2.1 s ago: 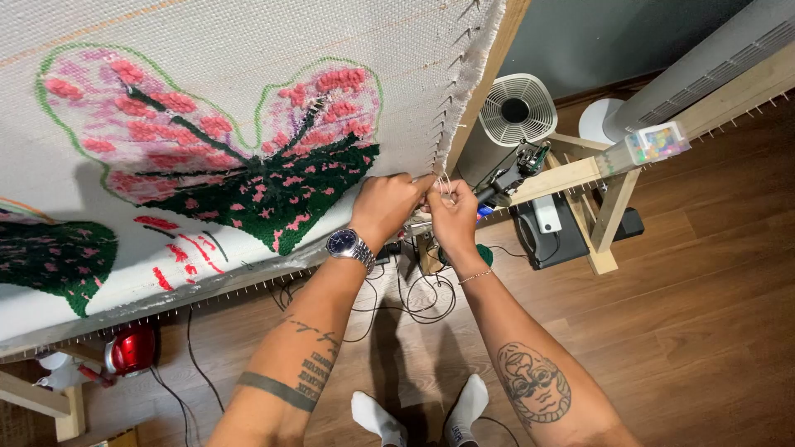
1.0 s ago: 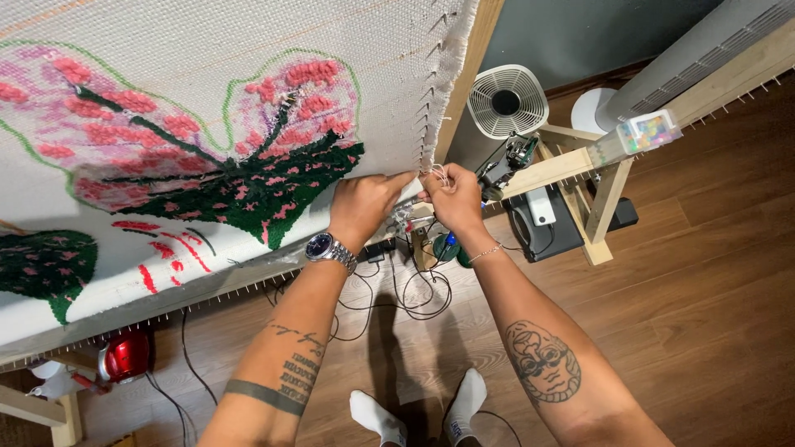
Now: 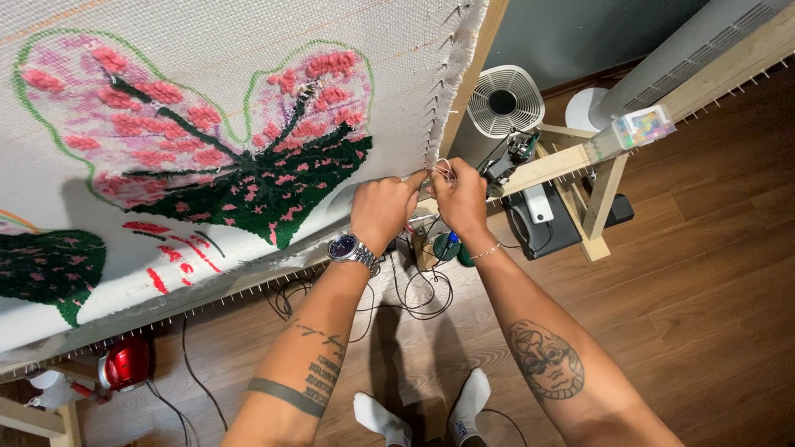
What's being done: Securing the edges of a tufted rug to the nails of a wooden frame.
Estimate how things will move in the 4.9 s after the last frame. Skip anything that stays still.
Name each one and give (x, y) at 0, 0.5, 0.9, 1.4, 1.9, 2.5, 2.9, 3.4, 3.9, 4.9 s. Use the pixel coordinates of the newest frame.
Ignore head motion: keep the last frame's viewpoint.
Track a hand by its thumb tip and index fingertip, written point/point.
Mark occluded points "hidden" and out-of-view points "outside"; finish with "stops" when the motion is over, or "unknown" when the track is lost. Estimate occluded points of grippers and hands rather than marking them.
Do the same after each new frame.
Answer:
white tufted rug cloth with leaf pattern: (201, 175) (218, 194) stops
tufting gun with blue handle: (506, 159) (506, 167) (511, 174) (609, 150) (606, 162) (649, 278) (659, 352) (609, 302) (592, 299) (557, 274)
left hand: (416, 193)/(422, 175) (476, 213)/(457, 197) (512, 204)/(492, 210) (622, 187)/(607, 197) (643, 201)/(624, 208) (658, 326)/(647, 321) (636, 411)/(612, 400) (588, 345)/(576, 340) (568, 329)/(555, 321) (535, 309)/(526, 297)
right hand: (434, 171)/(435, 174) (493, 227)/(500, 229) (452, 234)/(453, 232) (586, 197)/(562, 199) (569, 227)/(557, 227) (578, 325)/(580, 330) (579, 337)/(581, 343) (595, 336)/(585, 332) (566, 311)/(564, 312) (534, 291)/(533, 290)

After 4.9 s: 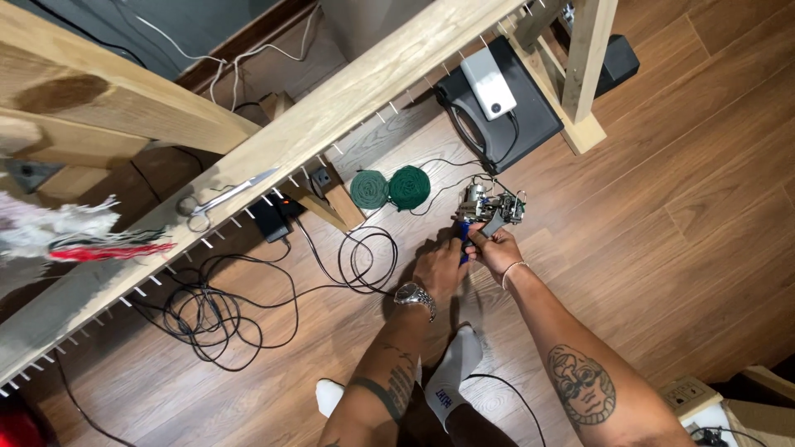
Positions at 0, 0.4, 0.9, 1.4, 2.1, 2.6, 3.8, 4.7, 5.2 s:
white tufted rug cloth with leaf pattern: (31, 230) (31, 230) (31, 230) outside outside outside outside outside outside
tufting gun with blue handle: (487, 211) (482, 219) (469, 226) stops
left hand: (469, 264)/(456, 246) (396, 257)/(391, 239) (128, 286)/(115, 294) outside outside outside outside outside outside
right hand: (470, 230)/(469, 229) (467, 239)/(469, 248) (279, 189)/(292, 185) outside (50, 166)/(69, 146) (57, 169)/(96, 177) (127, 164)/(131, 151) (121, 169)/(129, 149) (157, 160)/(167, 163)

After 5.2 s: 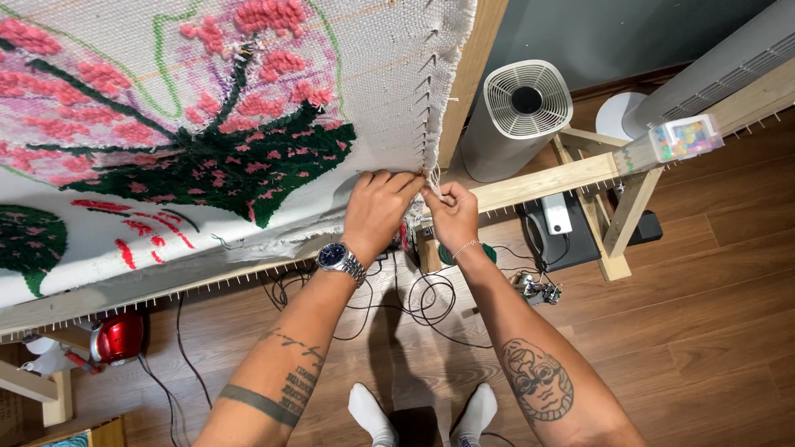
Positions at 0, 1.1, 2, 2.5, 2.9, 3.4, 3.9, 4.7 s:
white tufted rug cloth with leaf pattern: (149, 155) (136, 163) (141, 160) (150, 155) (150, 160) (150, 147) (163, 201) (210, 234)
left hand: (405, 196)/(420, 178) (405, 210)/(416, 184) (356, 214)/(361, 216) (344, 218)/(346, 214) (338, 233)/(337, 241) (346, 231)/(344, 242) (357, 232)/(346, 220) (366, 229)/(367, 238)
right hand: (425, 192)/(429, 195) (428, 187)/(431, 189) (419, 191)/(424, 188) (418, 194)/(421, 200) (419, 199)/(423, 203) (400, 219)/(403, 216) (403, 209)/(404, 205) (393, 206)/(394, 200)

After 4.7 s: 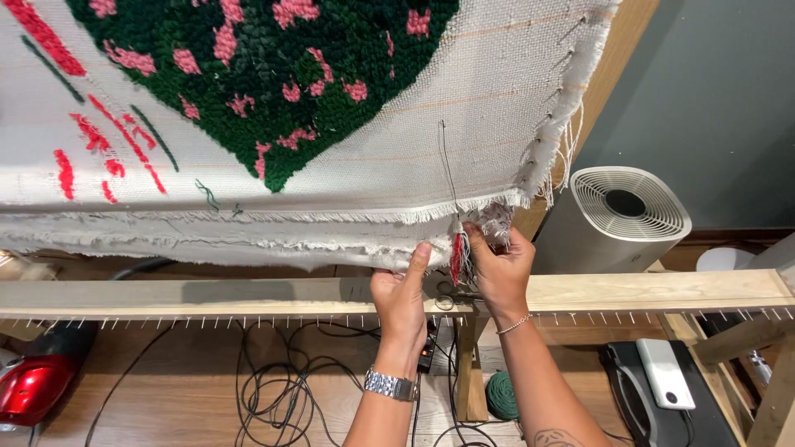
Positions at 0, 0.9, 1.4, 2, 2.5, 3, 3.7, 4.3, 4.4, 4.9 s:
white tufted rug cloth with leaf pattern: (211, 87) (192, 98) outside outside outside outside (117, 57) (88, 48) (82, 45) (87, 38)
left hand: (425, 249)/(422, 267) (426, 238)/(427, 246) (405, 229)/(376, 236) (359, 149)/(299, 74) (360, 137)/(306, 37) (302, 220)/(246, 228) (405, 222)/(402, 243) (406, 241)/(405, 248) (404, 241)/(398, 239) (404, 232)/(397, 237)
right hand: (470, 229)/(473, 222) (470, 226)/(474, 221) (492, 213)/(508, 197) (406, 91)/outside (431, 77)/outside (410, 277)/(413, 292) (430, 233)/(438, 266) (427, 237)/(450, 274) (427, 238)/(450, 275) (422, 236)/(436, 272)

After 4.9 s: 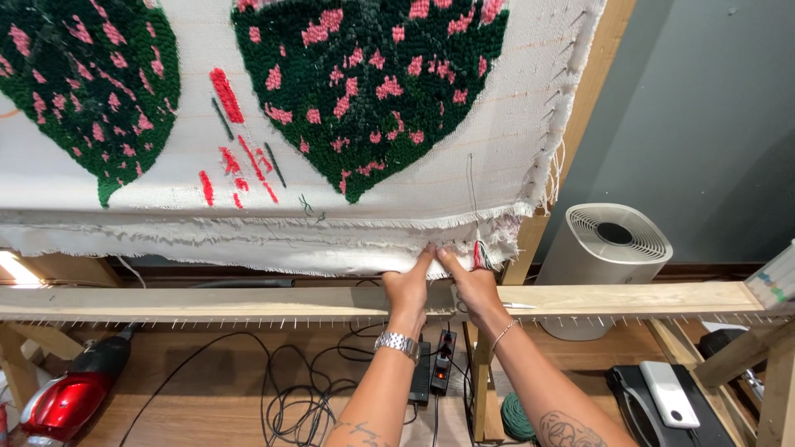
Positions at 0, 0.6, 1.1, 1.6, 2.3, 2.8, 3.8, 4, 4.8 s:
white tufted rug cloth with leaf pattern: (273, 112) (268, 99) (270, 100) (266, 99) (275, 106) (275, 105) (287, 108) stops
left hand: (431, 248)/(424, 252) (418, 239)/(413, 251) (421, 248)/(419, 262) (416, 248)/(417, 251) (412, 243)/(410, 260) (404, 249)/(405, 266) (388, 242)/(386, 265) (389, 243)/(391, 259) (388, 257)/(379, 296)
right hand: (443, 253)/(455, 283) (442, 250)/(458, 281) (437, 252)/(442, 265) (436, 249)/(440, 263) (436, 251)/(445, 283) (435, 251)/(449, 285) (410, 255)/(411, 262) (405, 250)/(406, 260) (408, 257)/(411, 268)

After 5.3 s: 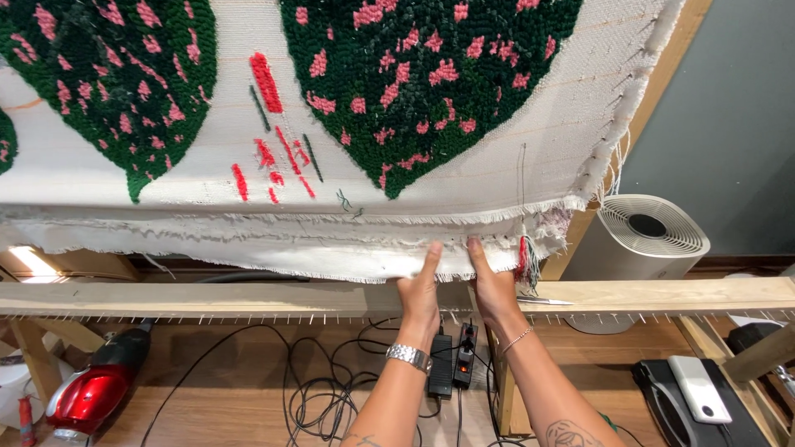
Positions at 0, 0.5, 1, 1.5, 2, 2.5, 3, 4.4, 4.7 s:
left hand: (435, 248)/(440, 266) (457, 252)/(457, 255) (474, 243)/(453, 244) (475, 251)/(475, 261) (474, 248)/(460, 243) (470, 251)/(456, 268) (486, 254)/(468, 260) (485, 242)/(475, 239) (489, 235)/(477, 235)
right hand: (478, 248)/(470, 257) (502, 243)/(492, 267) (496, 248)/(489, 257) (501, 256)/(495, 251) (500, 251)/(491, 248) (496, 249)/(497, 276) (485, 283)/(490, 313) (501, 234)/(507, 232) (500, 235)/(504, 236)

